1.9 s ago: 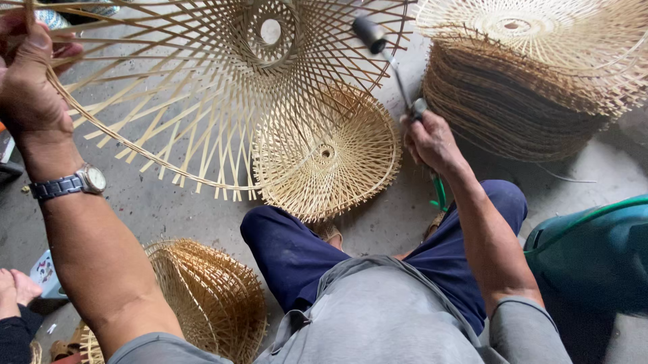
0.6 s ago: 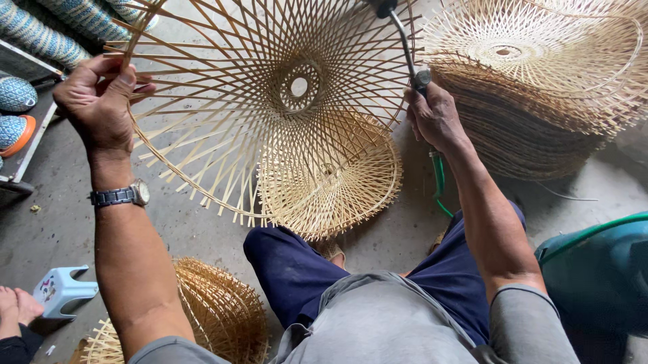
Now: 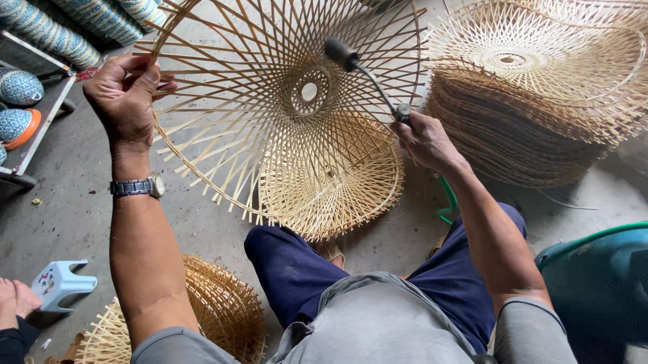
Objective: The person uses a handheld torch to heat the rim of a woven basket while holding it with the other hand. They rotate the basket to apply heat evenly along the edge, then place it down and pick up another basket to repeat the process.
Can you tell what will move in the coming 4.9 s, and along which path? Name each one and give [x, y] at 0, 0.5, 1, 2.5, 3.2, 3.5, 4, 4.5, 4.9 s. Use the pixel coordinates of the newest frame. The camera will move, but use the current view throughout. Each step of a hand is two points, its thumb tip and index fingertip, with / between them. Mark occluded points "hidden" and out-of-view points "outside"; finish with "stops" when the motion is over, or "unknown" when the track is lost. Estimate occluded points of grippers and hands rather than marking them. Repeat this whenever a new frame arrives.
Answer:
gas torch with green hose: [381, 89] [345, 101] [313, 147] [331, 152] [347, 164] [351, 161] [362, 167] [374, 141] [403, 132]
round woven bamboo basket: [309, 91] [318, 87] [313, 66] [274, 85] [287, 73] [293, 64] [297, 61] [297, 58] [303, 58]
left hand: [154, 63]/[154, 59] [172, 71]/[170, 63] [172, 67]/[171, 60] [105, 64]/[105, 92] [112, 58]/[119, 84] [118, 60]/[124, 62] [118, 61]/[123, 62] [117, 67]/[116, 61] [124, 70]/[122, 65]
right hand: [393, 125]/[401, 137] [364, 147]/[365, 157] [341, 183]/[347, 194] [355, 184]/[361, 195] [361, 188]/[367, 200] [363, 184]/[372, 197] [372, 191]/[380, 204] [379, 170]/[385, 187] [401, 161]/[401, 177]

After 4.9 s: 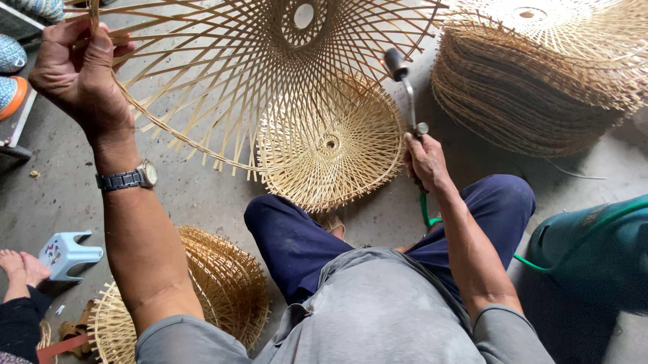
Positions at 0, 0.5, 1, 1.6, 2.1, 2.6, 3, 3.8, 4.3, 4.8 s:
gas torch with green hose: [411, 102] [375, 133] [419, 76] [449, 81] [409, 73] [364, 98] [366, 119] [342, 64] [380, 134] [413, 125]
round woven bamboo basket: [304, 16] [303, 25] [311, 48] [316, 57] [322, 63] [315, 61] [314, 62] [310, 54] [247, 46] [303, 146]
left hand: [101, 29]/[98, 23] [108, 34]/[106, 29] [135, 46]/[132, 48] [148, 56]/[146, 56] [159, 59]/[156, 57] [164, 61]/[162, 58] [165, 62]/[161, 58] [177, 66]/[176, 60] [128, 121]/[125, 115] [263, 178]/[260, 174]
right hand: [407, 134]/[407, 152] [387, 160]/[392, 174] [415, 113]/[415, 128] [444, 113]/[442, 128] [418, 112]/[423, 126] [383, 141]/[383, 145] [385, 153]/[385, 158] [367, 116]/[372, 137] [395, 170]/[395, 181] [419, 165]/[419, 171]

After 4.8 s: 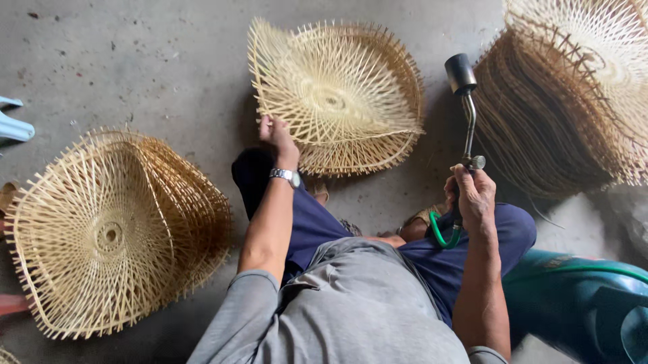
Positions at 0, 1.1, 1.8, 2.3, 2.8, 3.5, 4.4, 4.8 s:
gas torch with green hose: [471, 126] [490, 124] [473, 116] [479, 118] [463, 111] [451, 122] [439, 131] [428, 133]
round woven bamboo basket: [330, 99] [208, 87] [80, 248] [85, 256] [116, 249] [127, 240] [125, 226] [125, 226]
round woven bamboo basket: [349, 106] [349, 106] [349, 106] [349, 106] [349, 106] [349, 106] [349, 106] [334, 111]
left hand: [276, 117]/[273, 111] [192, 183]/[154, 174] [124, 288]/[101, 321] [140, 288]/[123, 317] [161, 287]/[158, 297] [198, 260]/[192, 281] [312, 158]/[310, 159] [308, 169]/[309, 172]
right hand: [460, 168]/[453, 173] [474, 157]/[470, 165] [467, 150]/[464, 159] [471, 144]/[467, 153] [461, 145]/[462, 157] [450, 159]/[447, 167] [432, 165]/[427, 168] [422, 165]/[417, 169]

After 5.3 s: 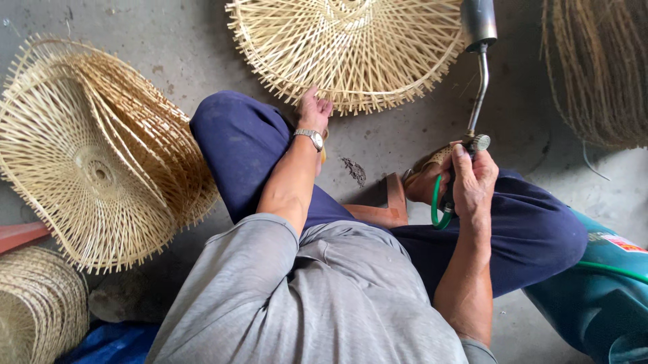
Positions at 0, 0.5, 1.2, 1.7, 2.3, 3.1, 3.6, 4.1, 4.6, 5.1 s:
gas torch with green hose: [480, 99] [495, 92] [528, 100] [490, 60] [515, 75] [566, 49] outside outside outside outside
round woven bamboo basket: [349, 8] outside outside outside outside outside outside outside [543, 0] [525, 14]
left hand: [314, 85]/[314, 89] [304, 52]/[285, 44] unknown
right hand: [458, 145]/[452, 146] [465, 144]/[458, 148] [487, 148]/[477, 159] [468, 130]/[458, 136] [486, 135]/[475, 147] [504, 125]/[489, 127] [599, 120]/[570, 133] outside outside outside

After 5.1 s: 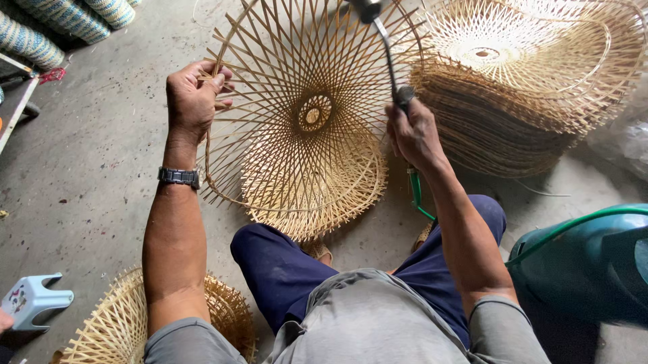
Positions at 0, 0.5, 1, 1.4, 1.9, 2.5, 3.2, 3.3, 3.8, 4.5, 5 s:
gas torch with green hose: [390, 61] [381, 63] [386, 58] [362, 75] [332, 105] [314, 115] [353, 88] [367, 95] [409, 111] [419, 118] [426, 104]
round woven bamboo basket: [313, 115] [314, 118] [316, 116] [317, 113] [310, 100] [302, 70] [316, 73] [317, 74] [307, 74] [288, 74] [282, 67]
left hand: [222, 73]/[229, 67] [225, 78]/[229, 71] [231, 79]/[235, 74] [234, 84]/[237, 77] [218, 73]/[216, 64] [210, 50]/[205, 39] [218, 46]/[214, 37] [218, 47]/[213, 37] [208, 44]/[204, 32] [180, 33]/[181, 25] [152, 7]/[154, 16]
right hand: [387, 106]/[392, 118] [383, 108]/[386, 120] [389, 103]/[394, 117] [370, 121]/[373, 132] [354, 148]/[353, 157] [334, 158]/[339, 170] [362, 135]/[364, 148] [368, 135]/[370, 150] [402, 148]/[402, 159] [410, 145]/[411, 157] [414, 140]/[415, 152]

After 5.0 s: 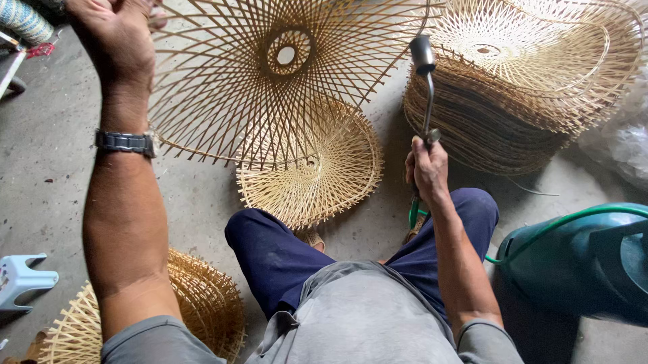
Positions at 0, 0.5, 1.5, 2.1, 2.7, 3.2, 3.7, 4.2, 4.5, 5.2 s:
gas torch with green hose: [430, 102] [425, 120] [385, 117] [389, 137] [360, 162] [363, 105] [380, 120] [368, 105] [358, 117] [415, 102]
round woven bamboo basket: [287, 56] [291, 31] [291, 29] [287, 34] [264, 44] [287, 20] [308, 22] [329, 23] [328, 36] [324, 56]
left hand: outside outside/[129, 3] [147, 2]/[141, 20] [136, 8]/[131, 29] [115, 5]/[110, 32] outside/[102, 13] unknown
right hand: [416, 139]/[415, 150] [413, 152]/[414, 164] [387, 147]/[388, 161] [392, 167]/[393, 180] [374, 186]/[379, 200] [365, 144]/[368, 161] [379, 159]/[382, 174] [372, 140]/[374, 155] [367, 146]/[370, 159] [409, 142]/[409, 154]

